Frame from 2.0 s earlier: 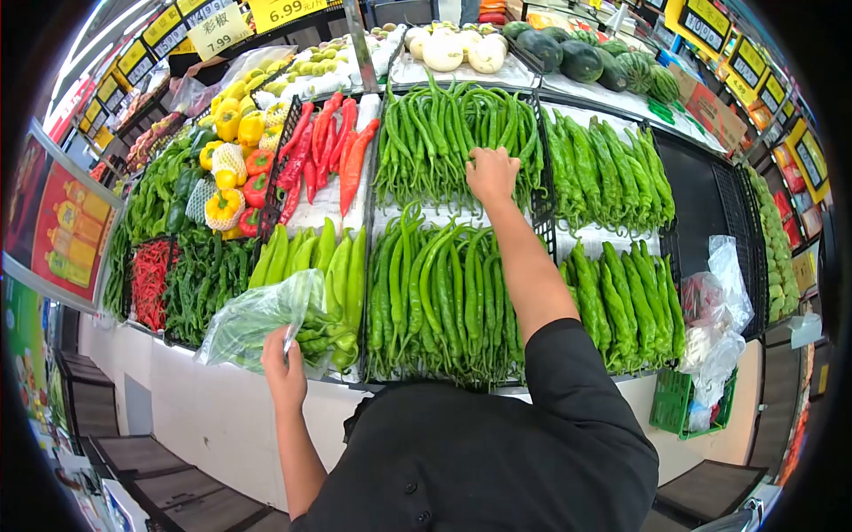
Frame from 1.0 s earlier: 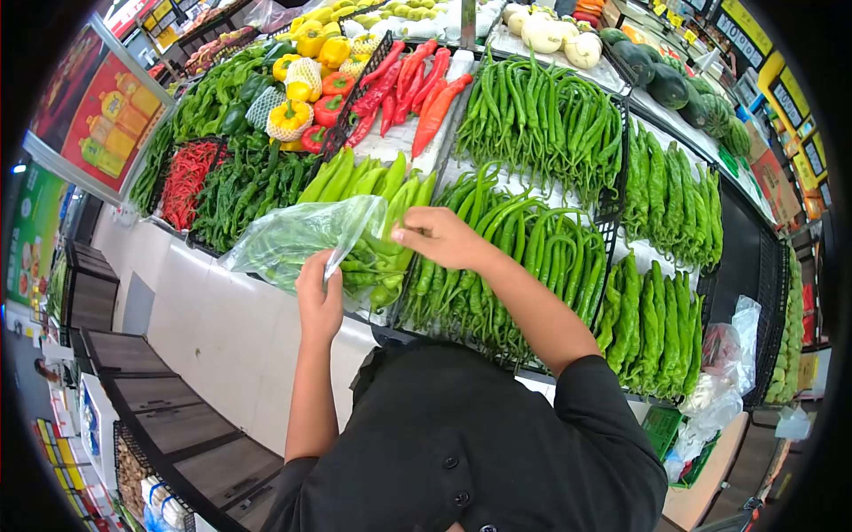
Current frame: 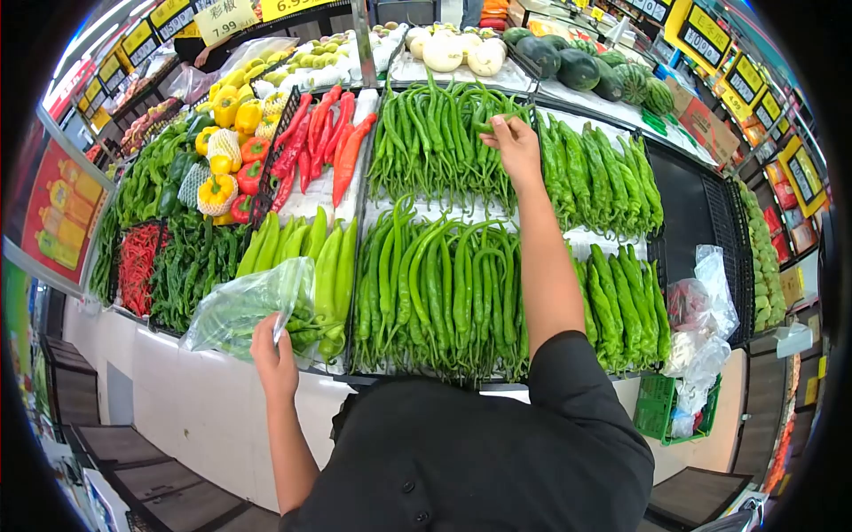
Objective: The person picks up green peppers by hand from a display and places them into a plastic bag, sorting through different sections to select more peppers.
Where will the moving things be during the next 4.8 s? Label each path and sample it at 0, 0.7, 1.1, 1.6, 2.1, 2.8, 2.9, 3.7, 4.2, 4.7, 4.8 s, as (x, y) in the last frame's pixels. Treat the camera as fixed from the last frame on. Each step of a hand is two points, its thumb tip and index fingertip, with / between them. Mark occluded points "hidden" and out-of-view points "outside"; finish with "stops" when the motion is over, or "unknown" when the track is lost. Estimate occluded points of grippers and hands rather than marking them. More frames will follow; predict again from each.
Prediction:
curved green pepper: (490, 129) (485, 130) (483, 125) (475, 123) (471, 126) hidden hidden hidden hidden hidden hidden
long green pepper: hidden hidden hidden hidden hidden hidden hidden hidden (501, 163) (536, 135) (523, 129)
right hand: (495, 117)/(488, 122) (492, 126)/(483, 135) (489, 118)/(482, 126) (484, 132)/(487, 133) (471, 137)/(474, 139) (469, 163)/(478, 133) (442, 164)/(448, 137) (308, 302)/(314, 295) (542, 176)/(533, 167) (538, 132)/(547, 124) (521, 143)/(528, 130)

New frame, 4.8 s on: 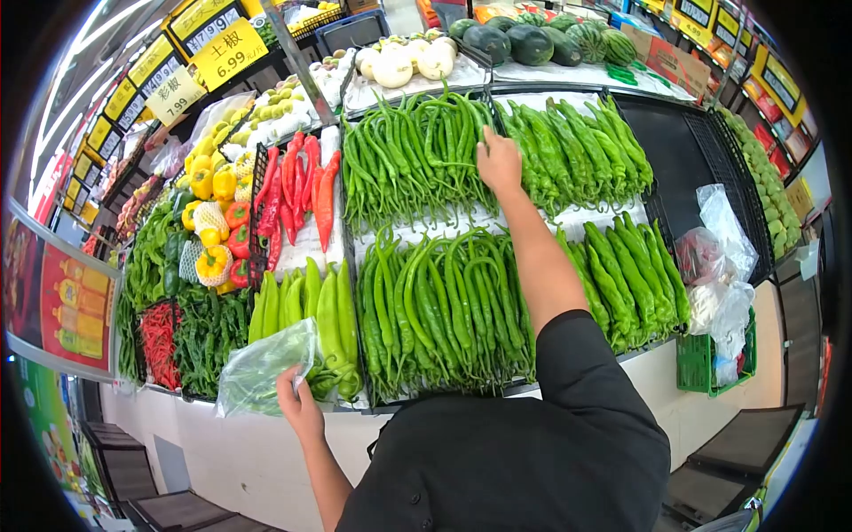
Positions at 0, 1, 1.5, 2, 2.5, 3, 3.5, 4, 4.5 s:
clear plastic bag of peppers: (265, 370) (269, 370) (267, 371) (268, 370) (251, 340) (283, 319) stops
long light green pepper: hidden hidden hidden hidden (272, 336) (310, 318) (373, 340) (337, 390) (354, 400)
left hand: (301, 383)/(300, 371) (280, 382)/(282, 371) (288, 403)/(270, 391) (306, 391)/(289, 387) (194, 335)/(199, 334) (251, 329)/(253, 332) (280, 370)/(253, 353) (380, 434)/(384, 408) (398, 453)/(412, 441)
right hand: (482, 143)/(486, 127) (336, 352)/(331, 345) (317, 371)/(318, 365) (311, 356)/(307, 343) (293, 340)/(294, 326) (330, 320)/(334, 307) (429, 358)/(431, 344) (398, 433)/(399, 415) (409, 471)/(411, 452)

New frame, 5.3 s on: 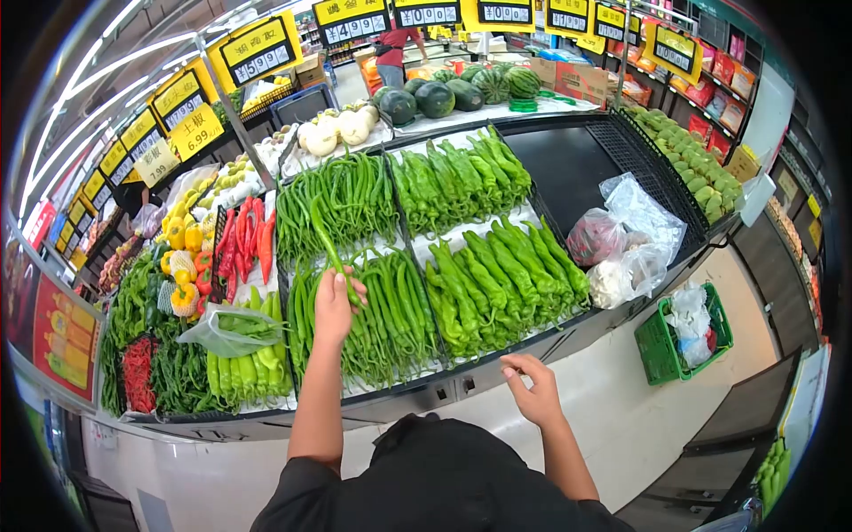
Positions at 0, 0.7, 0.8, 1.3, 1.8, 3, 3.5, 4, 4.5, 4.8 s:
long light green pepper: (328, 245) (335, 185) (337, 184) (332, 179) (331, 186) hidden hidden hidden hidden hidden
left hand: (339, 274)/(351, 272) (339, 192)/(348, 198) (340, 192)/(349, 197) (336, 185)/(346, 187) (337, 194)/(346, 196) (309, 217)/(311, 213) (244, 321)/(244, 321) (255, 334)/(257, 321) (220, 330)/(222, 312) (190, 314)/(183, 307)
right hand: (507, 372)/(504, 361) (435, 372)/(436, 365) (439, 365)/(440, 359) (445, 340)/(444, 333) (440, 340)/(439, 335) (429, 340)/(427, 333) (372, 358)/(369, 350) (353, 359)/(350, 353) stops

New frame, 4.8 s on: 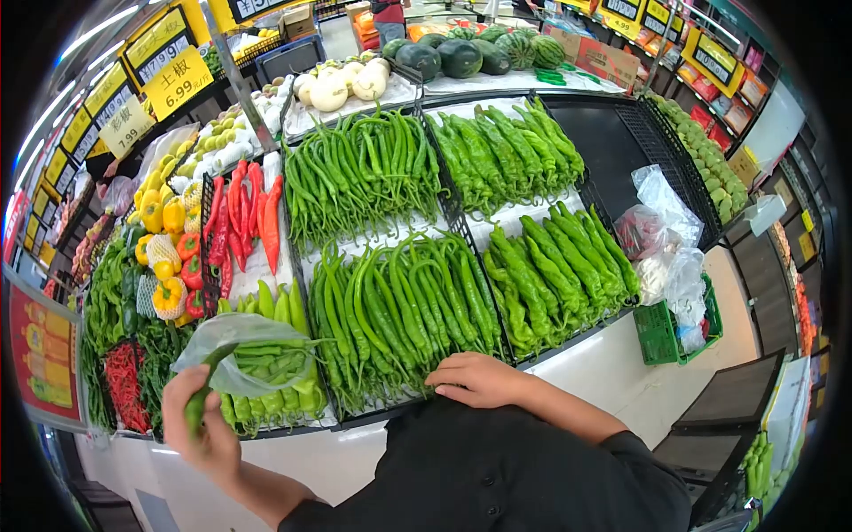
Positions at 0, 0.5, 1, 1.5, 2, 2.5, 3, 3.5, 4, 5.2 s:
long dark green pepper: (204, 380) (445, 280) (480, 224) (427, 128) (416, 137) (423, 155) stops
left hand: (212, 386)/(196, 374) (433, 331)/(454, 313) (446, 321)/(455, 279) (407, 318)/(398, 288) (407, 319)/(399, 288) (330, 343)/(319, 319) (285, 374)/(276, 366) (290, 366)/(282, 355) (277, 380)/(272, 363) (382, 316)/(398, 302)
right hand: (440, 392)/(431, 382) (469, 338)/(450, 312) (470, 302)/(468, 279) (422, 157)/(431, 149) (413, 161)/(427, 151) (442, 178)/(447, 167) (445, 190)/(453, 176) (432, 179)/(436, 167) (441, 180)/(447, 169) (396, 305)/(391, 281)

